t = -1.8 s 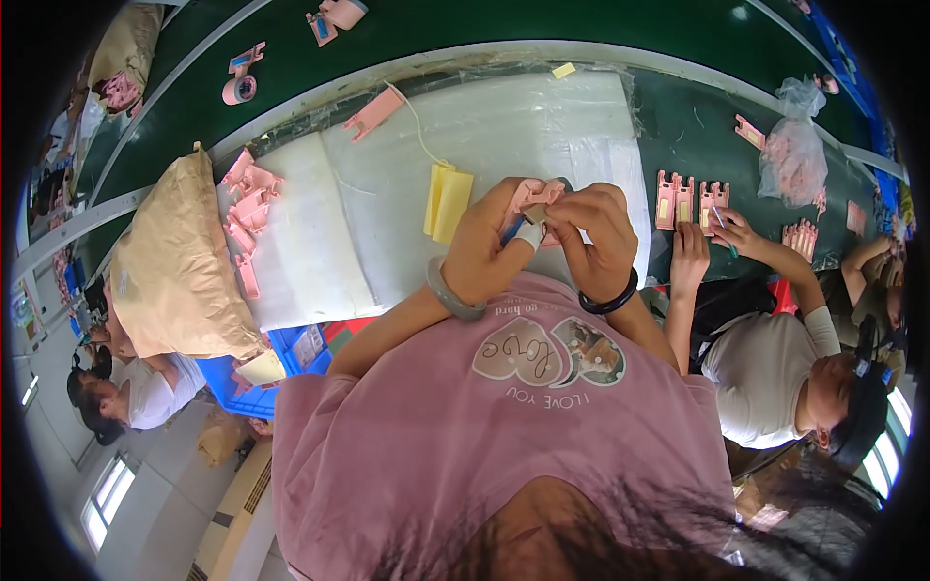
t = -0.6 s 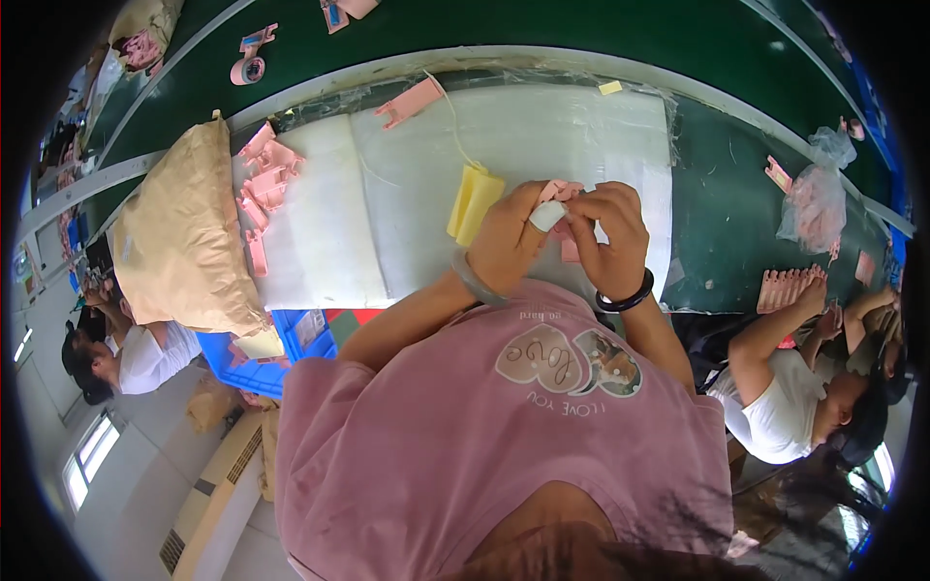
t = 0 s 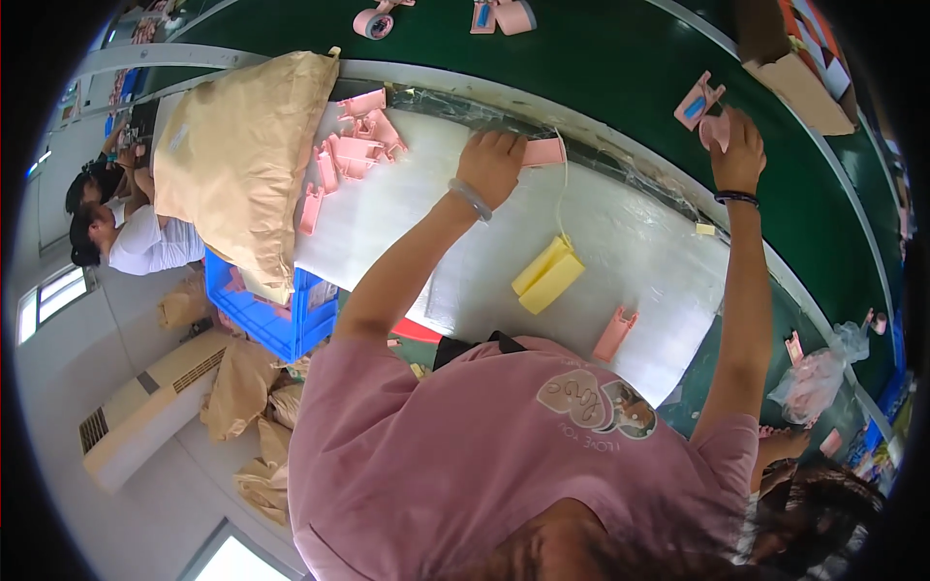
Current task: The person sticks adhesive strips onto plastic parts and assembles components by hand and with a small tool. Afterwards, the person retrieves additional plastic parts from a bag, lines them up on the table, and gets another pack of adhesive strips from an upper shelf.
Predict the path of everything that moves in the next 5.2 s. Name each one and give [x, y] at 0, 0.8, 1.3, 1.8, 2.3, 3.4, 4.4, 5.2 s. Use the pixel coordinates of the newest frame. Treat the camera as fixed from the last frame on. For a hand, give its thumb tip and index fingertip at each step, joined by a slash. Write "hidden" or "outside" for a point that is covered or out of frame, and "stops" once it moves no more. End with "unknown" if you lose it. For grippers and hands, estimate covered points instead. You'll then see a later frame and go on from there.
pink assembly with round housing: [706, 115] hidden hidden [655, 108] stops
yellow adhesive backing sheet: [548, 275] [548, 275] [536, 254] [617, 357] [633, 420] [616, 449] [615, 554] [645, 542]
pink plastic plate: [538, 153] [512, 278] [452, 318] [546, 290] [607, 298] [601, 282] stops
pink plastic plate: [615, 334] [628, 326] [638, 334] stops
left hand: [510, 159]/[519, 143] [468, 275]/[496, 256] [418, 313]/[438, 295] [515, 279]/[543, 269] [563, 288]/[589, 287] [624, 398]/[633, 389] [615, 448]/[619, 445] [613, 437]/[611, 432]
right hand: [716, 137]/[724, 111] [617, 329]/[649, 312] [529, 257]/[558, 236] [594, 339]/[608, 313] [610, 389]/[623, 365] [592, 420]/[613, 401] [603, 539]/[602, 538] [637, 532]/[637, 534]

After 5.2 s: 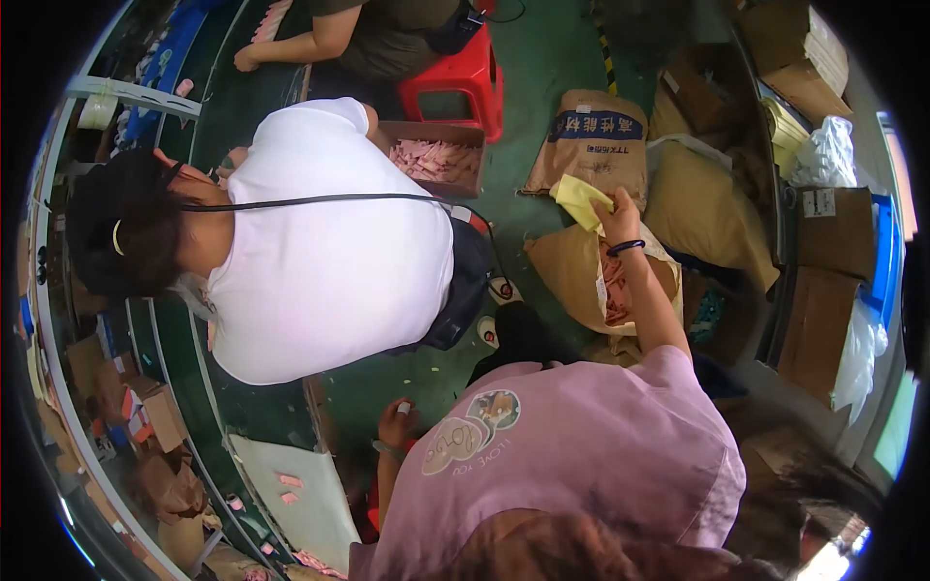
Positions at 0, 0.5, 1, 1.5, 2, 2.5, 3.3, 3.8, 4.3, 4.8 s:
pink assembly with round housing: [234, 503] [234, 503] [234, 503] [234, 503] [234, 503] [234, 503] [234, 503] [234, 503] [234, 503] [255, 531]
yellow adhesive backing sheet: [581, 200] [569, 47] outside hidden hidden hidden hidden hidden hidden hidden
left hand: [402, 407]/[407, 402] [361, 373]/[358, 369] [247, 219]/[251, 225] [360, 310]/[376, 313] [513, 389]/[509, 382] [391, 562]/[393, 514] outside [362, 521]/[360, 519] [318, 519]/[315, 512] [261, 515]/[255, 527]
right hand: [591, 204]/[599, 194] [588, 42]/[607, 26] outside outside [609, 76]/[604, 69] [505, 208]/[491, 207] [430, 424]/[429, 425] [271, 523]/[267, 513] [231, 499]/[227, 494] [283, 448]/[287, 441]

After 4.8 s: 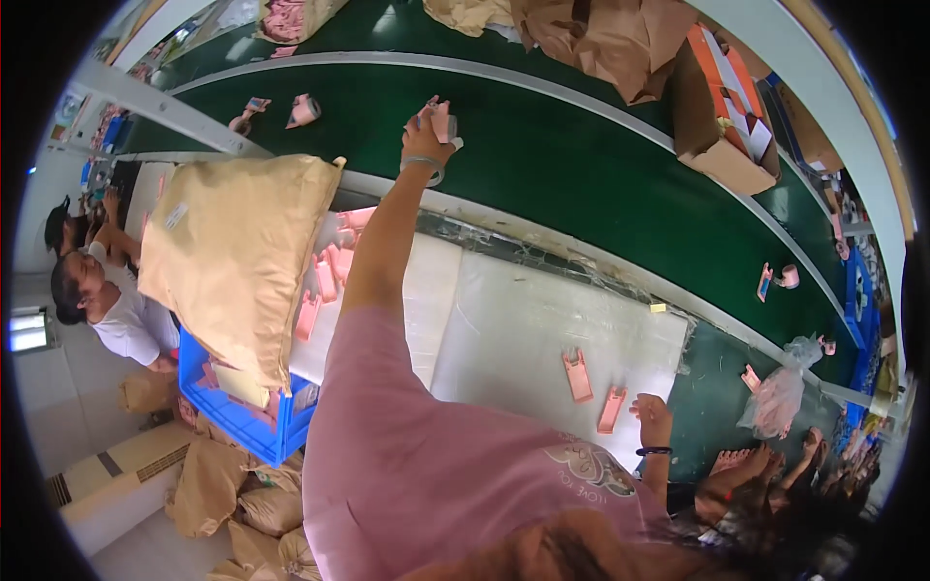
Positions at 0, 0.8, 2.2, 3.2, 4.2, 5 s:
pink assembly with round housing: [440, 122] [379, 116] stops
pink plate with blue insert: [766, 282] [766, 282] [580, 362] [619, 373] [634, 386] [610, 291]
pink round housing: [789, 276] [789, 276] [583, 327] [631, 367] [645, 378] [628, 294]
left hand: [456, 143]/[430, 109] [503, 232]/[515, 195] [631, 369]/[631, 349] [617, 399]/[649, 378] [637, 401]/[653, 380] [615, 259]/[613, 252]
right hand: [640, 401]/[638, 399] [738, 319]/[743, 309] [655, 374]/[664, 370] [643, 398]/[650, 395] [641, 400]/[650, 395] [726, 368]/[740, 352]

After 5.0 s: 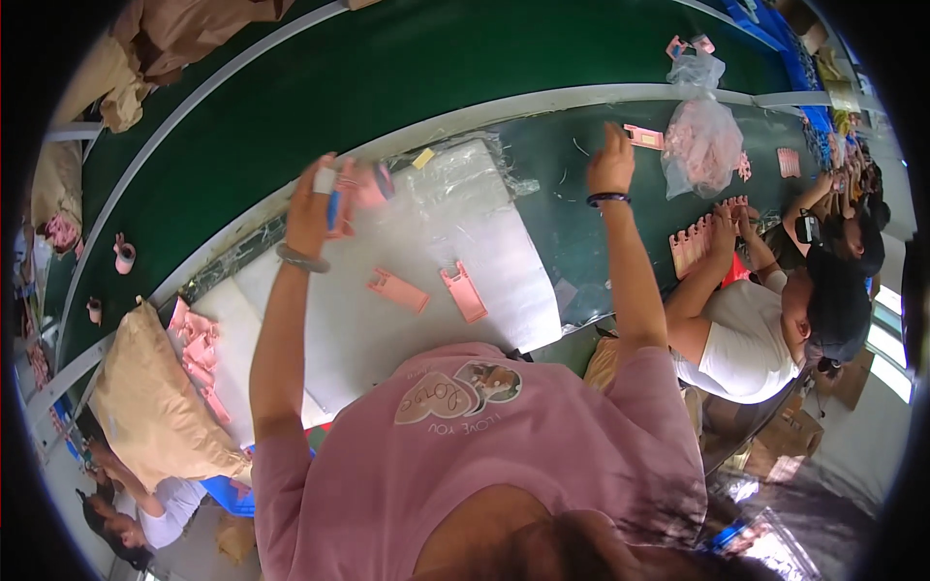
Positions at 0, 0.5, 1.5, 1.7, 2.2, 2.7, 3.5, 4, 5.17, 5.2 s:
pink plastic plate: [398, 289] [398, 289] [406, 292] [429, 292] [483, 272] hidden hidden hidden hidden hidden
pink plastic plate: [464, 292] [464, 292] [464, 292] [464, 292] [496, 289] hidden hidden hidden hidden hidden
pink plate with yellow strip: [644, 137] [617, 172] [666, 261] stops
pink plate with blue insert: [340, 205] [168, 272] stops
pink round housing: [371, 184] [171, 256] stops
left hand: [322, 173]/[332, 161] [261, 224]/[241, 206] [416, 321]/[389, 279] [449, 324]/[424, 270] [480, 290]/[498, 259] [550, 238]/[564, 219] [634, 376]/[626, 370] [629, 367]/[626, 361] [656, 436]/[651, 426] [656, 437]/[651, 427]
right hand: [600, 149]/[602, 121] [615, 176]/[626, 175] [628, 249]/[657, 241] [620, 263]/[647, 254] [546, 384]/[552, 375] [566, 411]/[568, 405] [623, 395]/[626, 394] [608, 406]/[609, 405] [641, 439]/[639, 433] [640, 440]/[638, 434]

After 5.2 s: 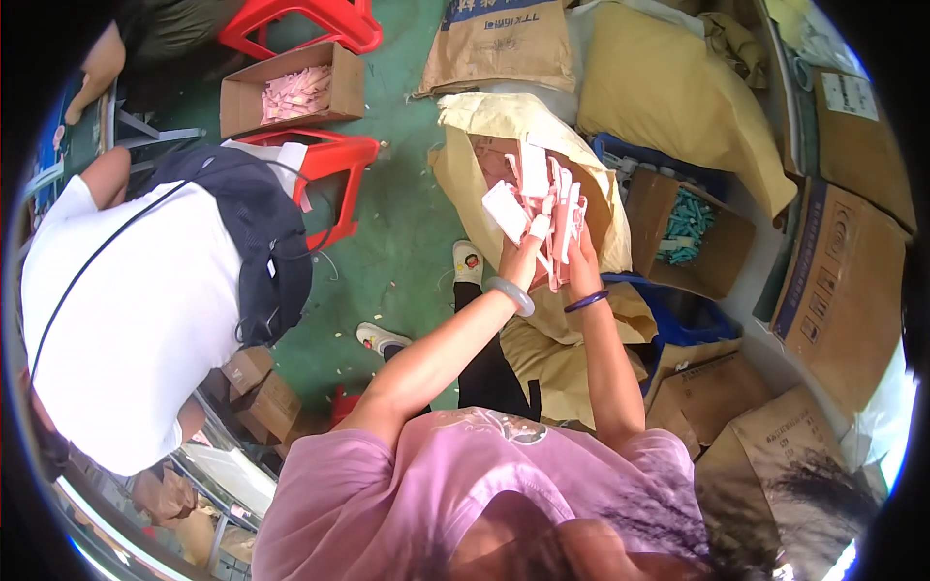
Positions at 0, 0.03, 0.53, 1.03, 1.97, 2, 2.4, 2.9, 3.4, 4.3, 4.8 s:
pink plastic plate: hidden hidden hidden [200, 440] [200, 440] [200, 440] [200, 440] [200, 440] [196, 441] [176, 435] [176, 435]
pink plastic plate: hidden hidden hidden [193, 429] [193, 429] [193, 429] [193, 429] [193, 429] [189, 424] [174, 406] [179, 408]
bunch of pink plastic plates: [541, 206] [541, 208] [538, 295] [271, 495] [231, 475] [234, 474] [228, 481] [223, 494] stops
pink plastic plate: hidden hidden hidden hidden hidden hidden [216, 463] [184, 427] [177, 420] [161, 407] [164, 409]
pink plastic plate: hidden hidden hidden hidden hidden hidden hidden hidden [197, 457] [181, 446] [181, 446]
left hand: [542, 218]/[536, 201] [545, 221]/[539, 203] [529, 313]/[515, 269] [291, 508]/[263, 470] [246, 476]/[243, 481] [250, 475]/[247, 480] [236, 474]/[226, 477] [239, 488]/[228, 488] [224, 436]/[211, 433] [210, 438]/[201, 440] [222, 453]/[208, 442]
right hand: [564, 232]/[570, 210] [565, 234]/[570, 213] [557, 308]/[569, 266] [315, 475]/[296, 431] [224, 456]/[211, 449] [223, 453]/[210, 448] [225, 457]/[217, 446] [184, 419]/[182, 411] [212, 421]/[202, 420] [193, 405]/[181, 403] [201, 433]/[191, 427]

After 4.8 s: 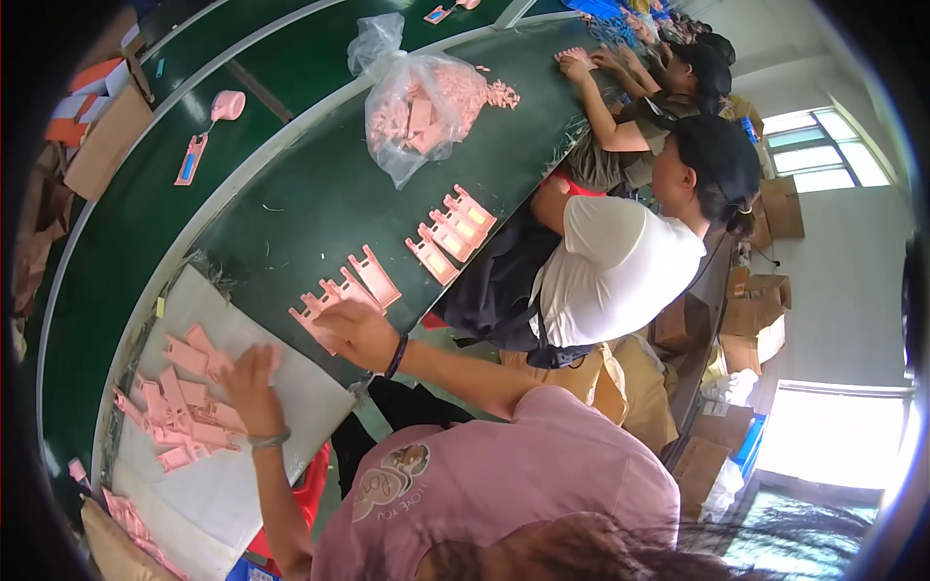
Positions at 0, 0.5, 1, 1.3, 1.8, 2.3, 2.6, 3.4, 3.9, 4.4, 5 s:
pink plastic plate: hidden [308, 364] [324, 334] [327, 305] [351, 279] [350, 281] [356, 286] [356, 286] [356, 286] [370, 272] [380, 267]
pink plastic plate: hidden [272, 353] [279, 360] [295, 360] [322, 330] [333, 300] [336, 302] [345, 308] [347, 314] [359, 295] [369, 291]
pink plastic plate: hidden hidden hidden hidden hidden hidden hidden [215, 390] [313, 319] [333, 300] [333, 300]
pink plastic plate: hidden hidden hidden hidden hidden hidden hidden [195, 361] [313, 322] [312, 324] [311, 317]
left hand: [257, 378]/[262, 348] [288, 383]/[276, 347] [263, 375]/[257, 358] [273, 362]/[284, 346] [308, 322]/[313, 302] [363, 327]/[349, 298] [215, 359]/[175, 359] [207, 382]/[187, 350] [328, 349]/[300, 313] [320, 366]/[317, 336] [325, 346]/[305, 318]
right hand: [329, 344]/[319, 320] [325, 362]/[318, 348] [349, 336]/[344, 321] [357, 313]/[350, 292] [375, 289]/[375, 276] [376, 323]/[360, 308] [322, 320]/[301, 305] [254, 380]/[253, 376] [353, 359]/[344, 340] [374, 342]/[353, 323] [383, 333]/[363, 317]

